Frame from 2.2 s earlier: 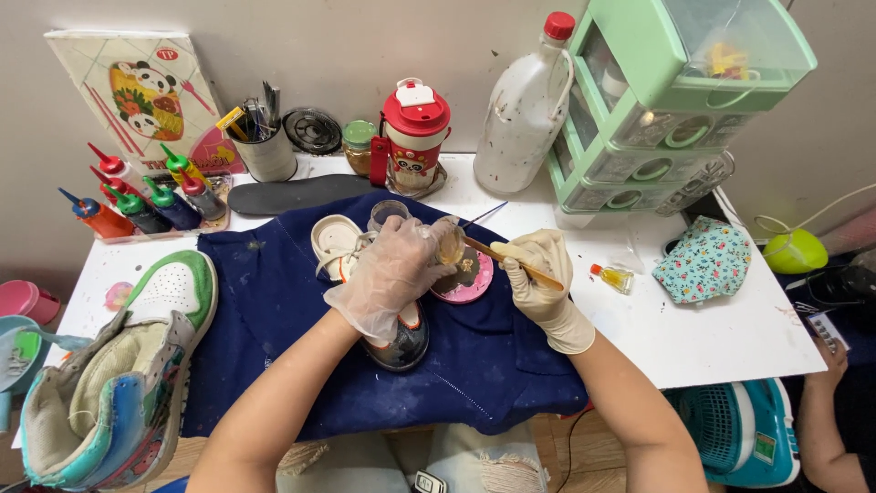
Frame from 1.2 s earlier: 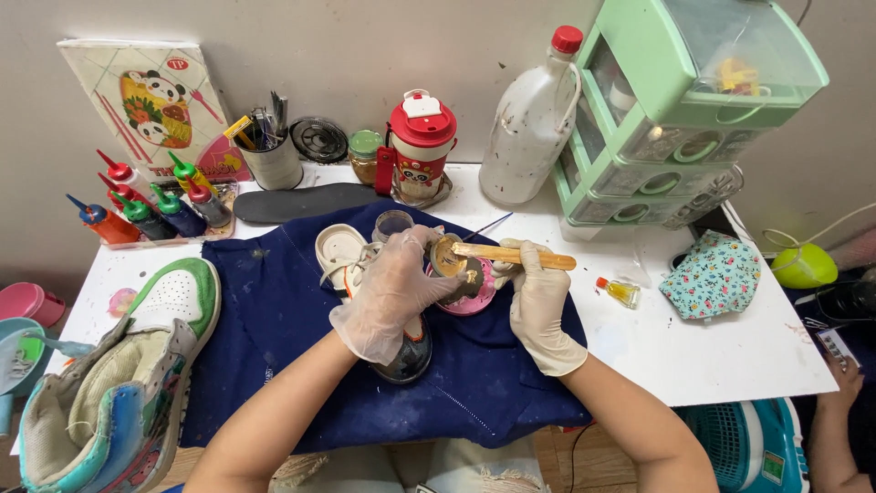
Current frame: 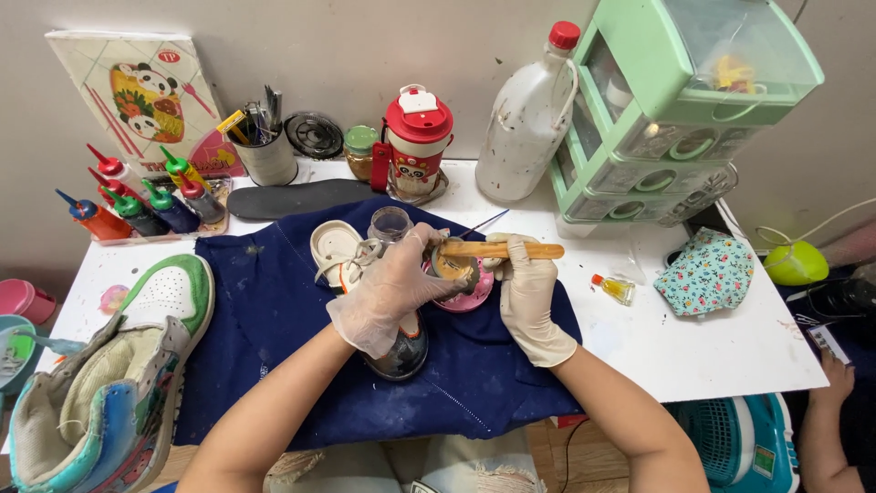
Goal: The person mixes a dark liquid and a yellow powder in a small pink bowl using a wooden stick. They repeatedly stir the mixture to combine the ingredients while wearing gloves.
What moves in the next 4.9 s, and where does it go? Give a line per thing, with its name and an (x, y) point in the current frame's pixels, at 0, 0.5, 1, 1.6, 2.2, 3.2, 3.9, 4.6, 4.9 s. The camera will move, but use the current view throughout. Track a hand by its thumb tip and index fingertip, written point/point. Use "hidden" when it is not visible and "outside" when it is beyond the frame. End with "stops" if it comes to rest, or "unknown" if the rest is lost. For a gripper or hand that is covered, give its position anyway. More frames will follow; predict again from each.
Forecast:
wooden-handled brush: (501, 249) (517, 246) (519, 244) (514, 244) (507, 251) (501, 279) (517, 255) (511, 262) (513, 261)
small jar of yellow powder: (454, 264) (456, 264) (456, 267) (456, 264) (445, 266) (444, 259) (391, 218) (435, 211) (449, 208)
left hand: (472, 286)/(440, 247) (470, 289)/(449, 244) (465, 294)/(449, 252) (460, 287)/(453, 246) (449, 288)/(452, 250) (445, 253)/(455, 261) (399, 239)/(377, 205) (485, 214)/(451, 193) (482, 207)/(462, 198)
right hand: (512, 232)/(501, 238) (528, 226)/(522, 234) (530, 222)/(521, 231) (516, 227)/(511, 237) (497, 237)/(495, 247) (483, 283)/(476, 273) (513, 238)/(508, 256) (516, 253)/(504, 251) (519, 250)/(510, 246)

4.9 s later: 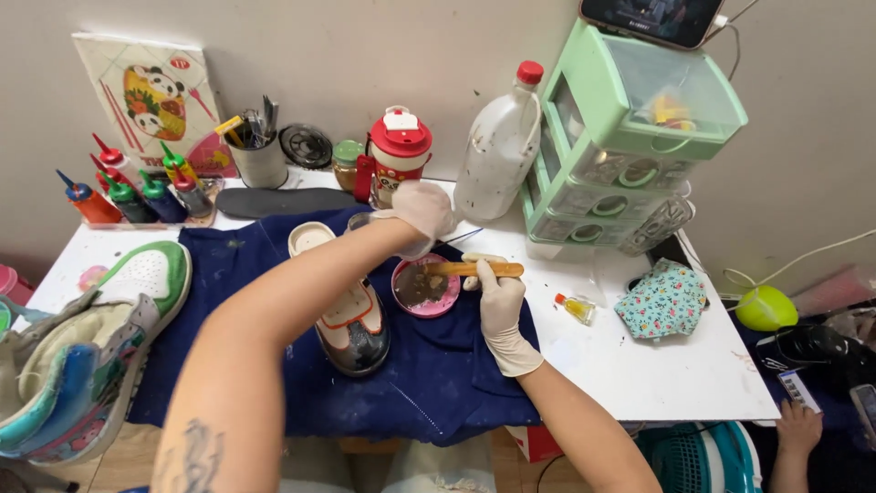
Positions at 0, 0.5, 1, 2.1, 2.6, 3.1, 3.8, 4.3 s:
wooden-handled brush: (474, 268) (482, 260) (484, 256) (476, 253) (479, 257) (472, 259) (473, 256) (442, 305)
small jar of yellow powder: (423, 221) (443, 221) stops
glass jar of dark liquid: (360, 225) (369, 235) (409, 243) (403, 239) (396, 232) (402, 244) (402, 239) (392, 234)
left hand: (452, 220)/(435, 211) (393, 259)/(357, 218) (415, 264)/(403, 231) (390, 263)/(406, 223) (393, 264)/(402, 227) (390, 270)/(412, 233) (390, 268)/(413, 230) (388, 258)/(393, 217)
right hand: (480, 258)/(472, 255) (502, 249)/(482, 245) (503, 248)/(489, 240) (495, 241)/(481, 239) (495, 245)/(481, 248) (488, 251)/(478, 252) (492, 243)/(477, 242) (439, 316)/(432, 305)

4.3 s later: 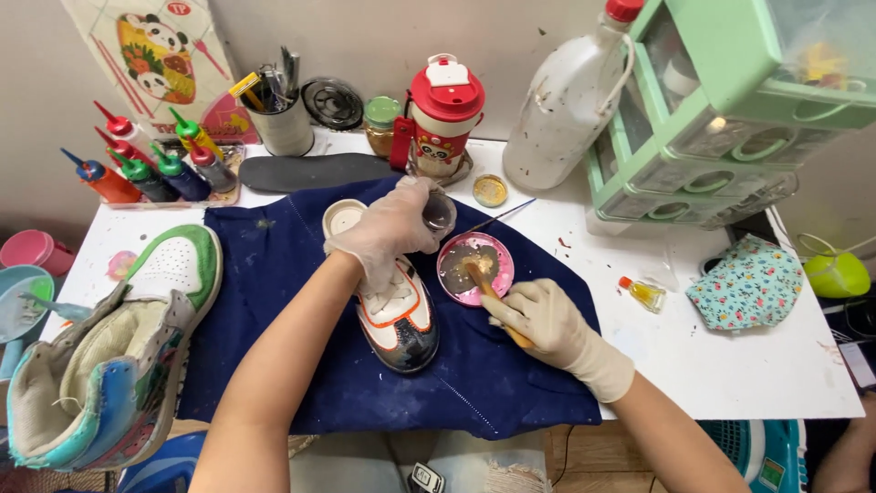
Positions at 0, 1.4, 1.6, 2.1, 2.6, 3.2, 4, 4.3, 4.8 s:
wooden-handled brush: (498, 304) (540, 297) (535, 259) (506, 240) (500, 296) (511, 283) (509, 288) stops
glass jar of dark liquid: (437, 215) (442, 221) (456, 232) (453, 225) (422, 220) (410, 220) stops
left hand: (432, 243)/(436, 193) (427, 250)/(450, 196) (425, 262)/(461, 215) (441, 258)/(461, 208) (419, 255)/(417, 201) (507, 357)/(502, 315) stops
right hand: (494, 317)/(486, 303) (519, 298)/(514, 293) (551, 258)/(539, 247) (531, 228)/(513, 244) (492, 298)/(491, 294) (511, 280)/(503, 279) (506, 287)/(506, 293) stops

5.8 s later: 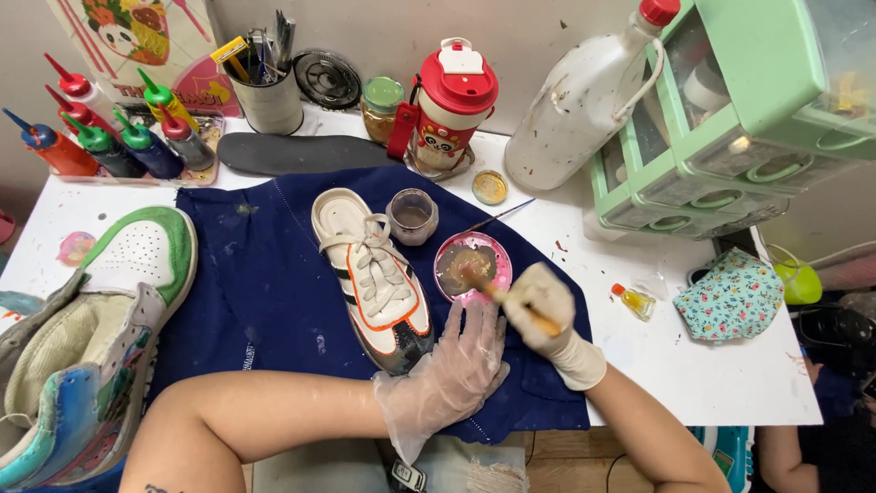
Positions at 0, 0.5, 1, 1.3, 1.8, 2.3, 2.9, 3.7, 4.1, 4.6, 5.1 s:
wooden-handled brush: (509, 303) (510, 301) (521, 300) (528, 295) (529, 292) (530, 291) (535, 278) (530, 281) (524, 295) (514, 296) (514, 295)
right hand: (508, 297)/(511, 307) (507, 289)/(519, 309) (518, 296)/(509, 300) (524, 287)/(533, 304) (524, 288)/(532, 300) (528, 283)/(524, 290) (534, 275)/(528, 276) (524, 276)/(525, 284) (518, 293)/(507, 298) (510, 293)/(500, 292) (509, 295)/(506, 295)

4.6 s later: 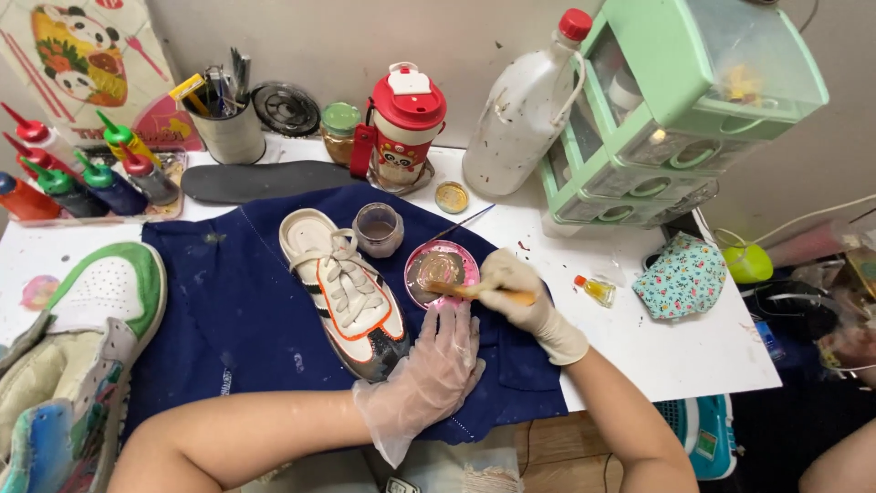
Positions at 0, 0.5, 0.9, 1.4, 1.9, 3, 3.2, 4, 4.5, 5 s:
wooden-handled brush: (480, 293) (481, 292) (496, 273) (505, 277) (499, 283) (506, 281) (492, 293) stops
right hand: (476, 291)/(467, 291) (476, 293)/(473, 293) (497, 273)/(486, 266) (500, 272)/(496, 278) (496, 281)/(490, 281) (505, 274)/(505, 285) (486, 283)/(481, 290) (481, 282)/(471, 286) (476, 282)/(472, 287) (480, 281)/(479, 297)

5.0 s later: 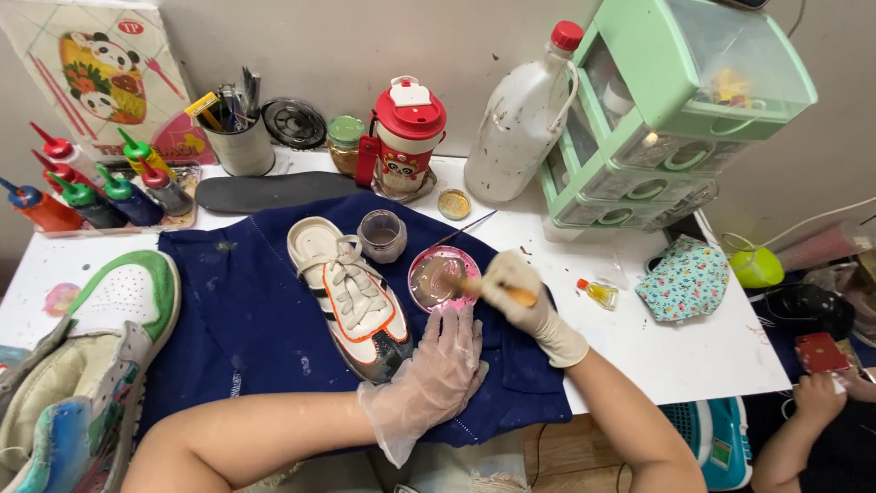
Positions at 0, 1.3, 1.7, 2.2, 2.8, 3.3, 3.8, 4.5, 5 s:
wooden-handled brush: (490, 289) (484, 308) (477, 316) (499, 292) (508, 275) (530, 259) (537, 258) (478, 261) (513, 261)
glass jar of dark liquid: (382, 236) (382, 236) (382, 236) (382, 236) (392, 238) (408, 236) (435, 240) (436, 255) (423, 239)
left hand: (484, 366)/(477, 322) (486, 366)/(471, 328) (486, 368)/(476, 322) (488, 337)/(480, 294) (411, 270)/(375, 226) (418, 255)/(395, 224) (439, 257)/(436, 215) (415, 274)/(434, 238) (429, 258)/(422, 221)
right hand: (480, 282)/(479, 298) (465, 292)/(484, 310) (465, 304)/(480, 318) (494, 280)/(487, 282) (518, 262)/(511, 268) (553, 247)/(536, 245) (561, 252)/(555, 249) (483, 249)/(473, 248) (533, 251)/(526, 250)

